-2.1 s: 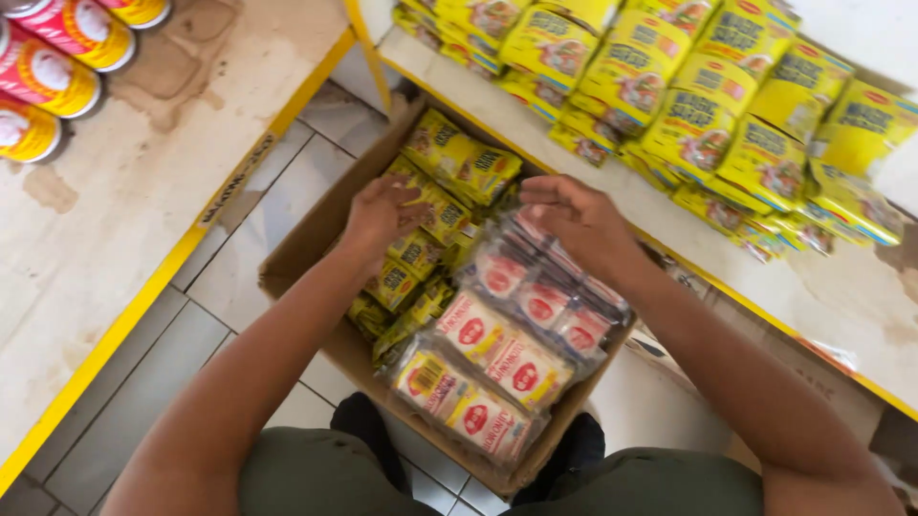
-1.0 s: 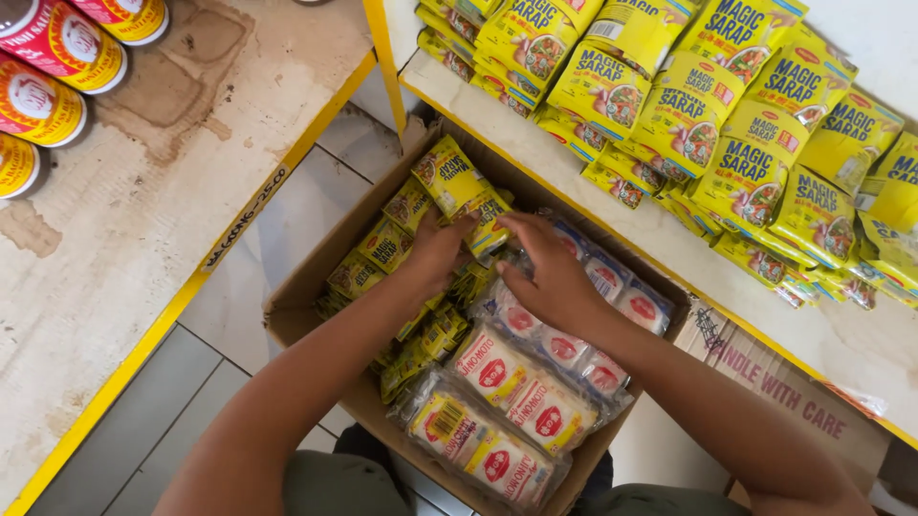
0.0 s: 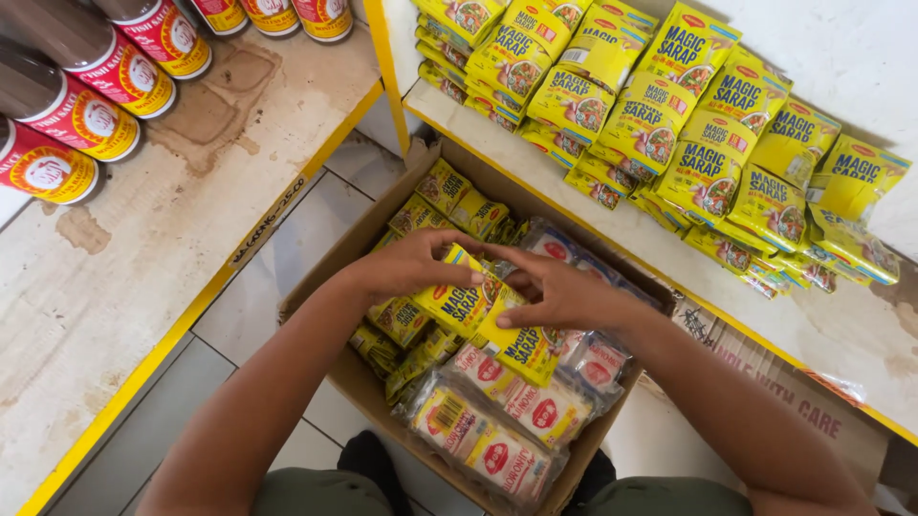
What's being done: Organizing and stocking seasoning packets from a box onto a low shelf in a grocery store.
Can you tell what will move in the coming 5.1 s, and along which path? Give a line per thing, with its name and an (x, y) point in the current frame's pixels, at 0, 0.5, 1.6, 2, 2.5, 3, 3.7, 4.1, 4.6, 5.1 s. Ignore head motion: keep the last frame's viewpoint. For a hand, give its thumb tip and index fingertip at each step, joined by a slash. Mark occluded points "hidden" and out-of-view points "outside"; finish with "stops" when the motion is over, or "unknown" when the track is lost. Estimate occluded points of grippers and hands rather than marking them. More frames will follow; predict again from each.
yellow Magic Sarap packet bundle: (488, 314) (526, 156) outside outside outside outside stops
yellow Magic Sarap packet bundle: hidden hidden hidden hidden hidden (426, 228) (437, 231) (434, 214) (447, 192) (434, 171)
left hand: (477, 285)/(483, 256) (449, 184)/(449, 160) (452, 26)/outside (468, 40)/outside (430, 46)/outside (403, 169)/(410, 184) (436, 248)/(438, 249) (447, 237)/(439, 229) (451, 211)/(436, 195) (440, 188)/(422, 167)
right hand: (502, 323)/(484, 252) (545, 159)/(546, 106) outside outside outside (465, 169)/(452, 157) (456, 237)/(451, 214) (454, 231)/(453, 203) (482, 216)/(488, 189) (475, 226)/(479, 199)

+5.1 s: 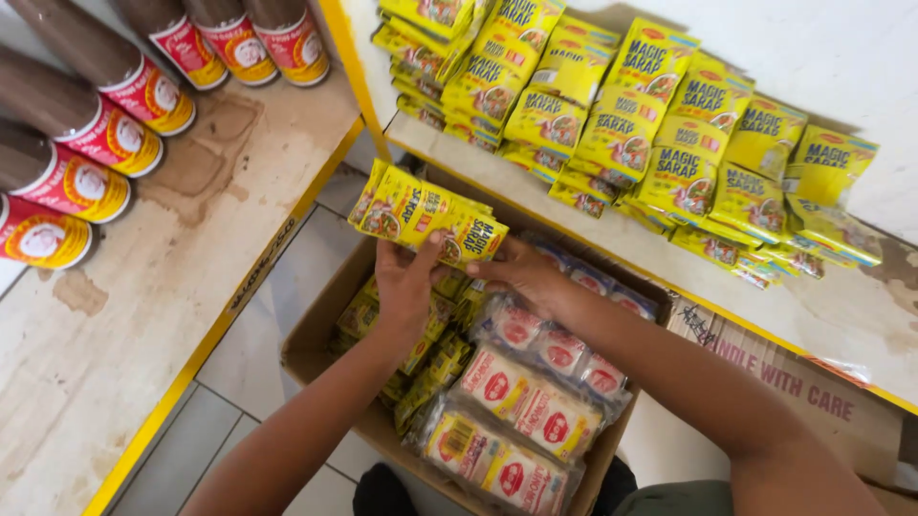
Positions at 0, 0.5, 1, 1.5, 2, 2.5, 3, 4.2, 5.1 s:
yellow Magic Sarap packet bundle: (427, 218) (492, 190) outside outside outside hidden hidden hidden (503, 54)
yellow Magic Sarap packet bundle: hidden hidden hidden hidden hidden (450, 223) (450, 223) (467, 251) (489, 252)
left hand: (436, 237)/(416, 215) (414, 232)/(413, 216) (503, 81)/(499, 111) (505, 45)/(497, 94) (496, 52)/(490, 95) (434, 132)/(444, 169) (449, 328)/(438, 330) (459, 251)/(414, 188) (430, 272)/(431, 271)
right hand: (472, 268)/(473, 238) (555, 193)/(549, 162) outside outside outside (589, 57)/(591, 71) (469, 300)/(448, 294) (470, 259)/(461, 233) (521, 255)/(522, 232)

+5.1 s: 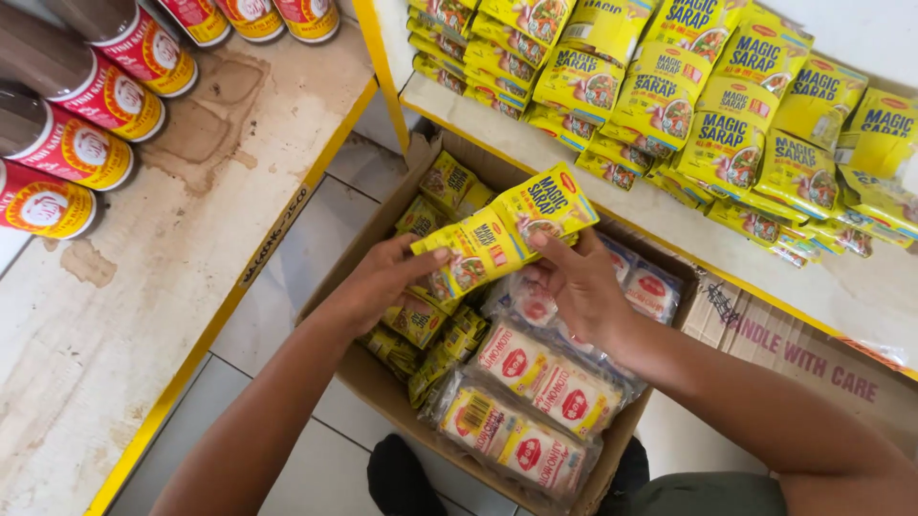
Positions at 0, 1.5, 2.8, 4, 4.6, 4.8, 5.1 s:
yellow Magic Sarap packet bundle: (505, 232) outside (633, 34) stops
yellow Magic Sarap packet bundle: (459, 188) (459, 188) (479, 211) (480, 325) (550, 268) (594, 231) (690, 154)
left hand: (443, 253)/(445, 253) (600, 50)/(557, 58) (479, 232)/(486, 237) (458, 320)/(480, 301) (488, 274)/(513, 224) (562, 319)/(578, 263) (645, 232)/(627, 181)
right hand: (539, 236)/(540, 212) (668, 1)/outside (504, 223)/(506, 208) (487, 305)/(475, 281) (563, 280)/(537, 243) (609, 236)/(590, 204) (703, 160)/(698, 144)

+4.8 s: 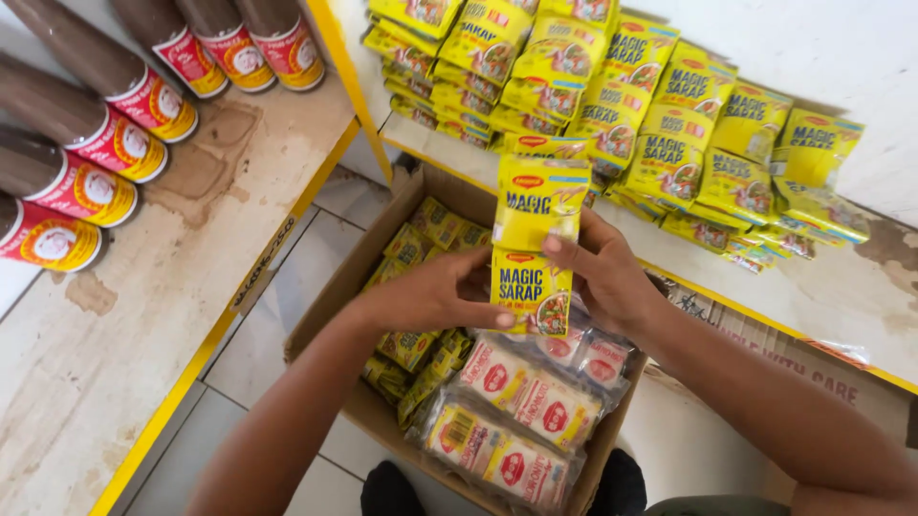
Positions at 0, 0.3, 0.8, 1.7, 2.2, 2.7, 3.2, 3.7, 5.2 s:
yellow Magic Sarap packet bundle: (536, 241) (610, 168) (638, 59) (627, 74) (618, 107) stops
yellow Magic Sarap packet bundle: (433, 376) (433, 376) (433, 376) (433, 376) (433, 376) (433, 376) (426, 389) (438, 385) (422, 257)
left hand: (507, 320)/(526, 271) (572, 237)/(560, 195) (617, 121)/(587, 92) (598, 133)/(604, 111) (516, 143)/(512, 122) (422, 310)/(412, 315) (433, 407)/(427, 393) (426, 387)/(423, 381) (389, 209)/(436, 207)
right hand: (547, 244)/(535, 218) (621, 173)/(619, 160) (658, 48)/(655, 48) (655, 62)/(673, 18) (693, 82)/(696, 45) (445, 305)/(432, 298) (459, 372)/(430, 363) (436, 316)/(414, 310) (445, 305)/(435, 295)

